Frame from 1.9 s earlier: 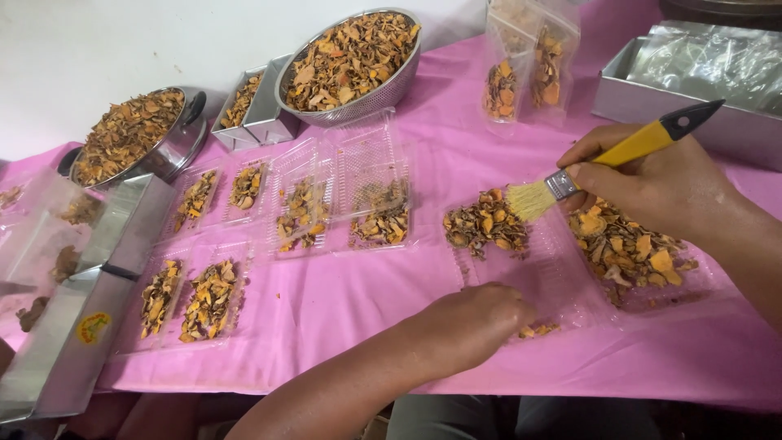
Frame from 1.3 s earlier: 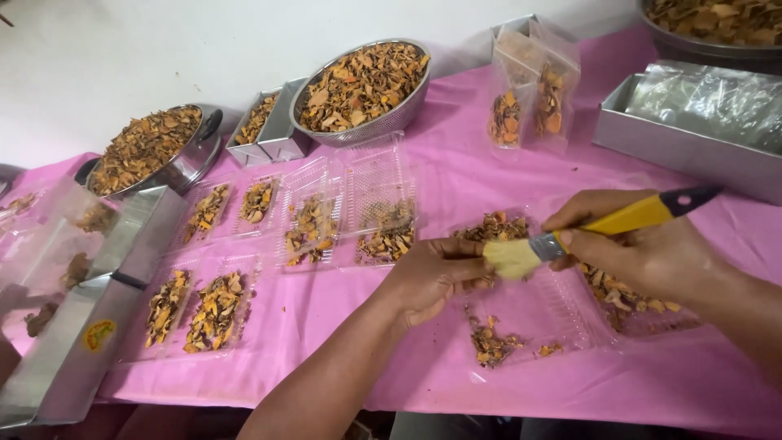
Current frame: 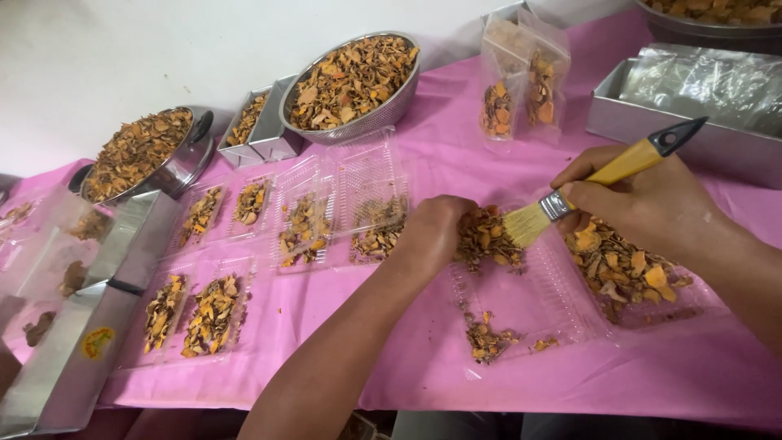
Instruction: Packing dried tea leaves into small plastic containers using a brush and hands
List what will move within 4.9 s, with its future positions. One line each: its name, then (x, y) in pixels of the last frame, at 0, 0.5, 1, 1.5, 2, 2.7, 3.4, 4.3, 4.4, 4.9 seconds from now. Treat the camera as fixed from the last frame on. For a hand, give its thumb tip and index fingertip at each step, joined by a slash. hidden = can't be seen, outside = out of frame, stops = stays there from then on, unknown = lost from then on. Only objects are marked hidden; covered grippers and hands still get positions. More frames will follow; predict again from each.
yellow-handled brush: (601, 181) (603, 180) (598, 186) (595, 186) (611, 179) (608, 173) (598, 182) (584, 196) (582, 197) (577, 199)
open clear plastic clamshell container with dried tea: (565, 271) (565, 271) (565, 271) (565, 271) (565, 271) (565, 271) (565, 271) (557, 280) (555, 282) (546, 284)
left hand: (467, 226)/(478, 221) (468, 252)/(476, 270) (485, 349)/(477, 360) (477, 360)/(477, 347) (480, 252)/(484, 235) (478, 221)/(482, 210) (439, 302)/(443, 324) (511, 360)/(570, 354) (520, 367)/(562, 363) (465, 375)/(522, 381)
right hand: (566, 191)/(557, 201) (566, 192)/(555, 199) (559, 199)/(548, 205) (557, 198)/(548, 204) (564, 189)/(550, 183) (571, 180)/(554, 180) (564, 191)/(549, 194) (554, 207)/(541, 211) stops

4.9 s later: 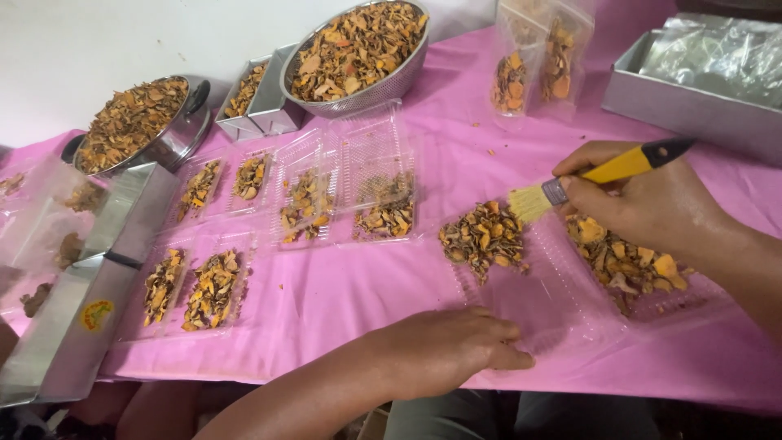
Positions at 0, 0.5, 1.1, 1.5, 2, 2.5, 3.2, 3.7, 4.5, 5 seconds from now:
yellow-handled brush: (599, 176) (599, 176) (640, 160) (626, 187) (607, 171) (552, 266) (527, 293) (628, 279) (661, 244) (661, 244)
open clear plastic clamshell container with dried tea: (568, 262) (563, 258) (563, 258) (563, 258) (563, 258) (563, 258) (563, 258) (563, 258) (563, 258) (557, 275)
left hand: (474, 353)/(531, 360) (486, 356)/(494, 366) (498, 258)/(501, 245) (479, 238)/(485, 222) (461, 224)/(492, 209) (441, 232)/(479, 199) (440, 239)/(475, 200) (430, 241)/(472, 199) (508, 393)/(524, 364) (519, 377)/(556, 354)
right hand: (569, 183)/(557, 187) (571, 182)/(558, 187) (595, 162)/(577, 153) (570, 202)/(548, 196) (570, 186)/(555, 188) (532, 283)/(517, 285) (506, 310)/(493, 300) (618, 305)/(561, 251) (710, 257)/(671, 195) outside

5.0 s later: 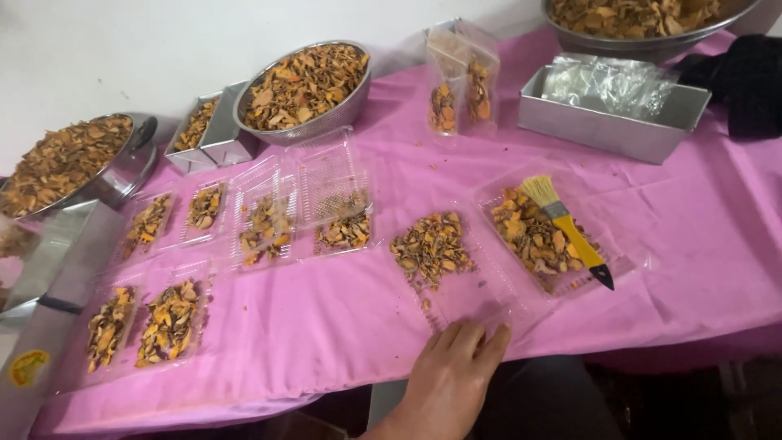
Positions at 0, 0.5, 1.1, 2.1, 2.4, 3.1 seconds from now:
open clear plastic clamshell container with dried tea: (495, 257) (499, 265) (507, 259) (496, 255) (492, 238) (494, 247)
left hand: (477, 356)/(504, 328) (542, 391)/(536, 346) (381, 287)/(418, 258) (464, 353)/(494, 299) (423, 295)/(448, 261) (465, 316)/(487, 290)
right hand: (697, 347)/(695, 348) (733, 294)/(732, 275) (522, 295)/(500, 301) (547, 270)/(538, 265) (525, 271)/(513, 265) (532, 220)/(526, 221)

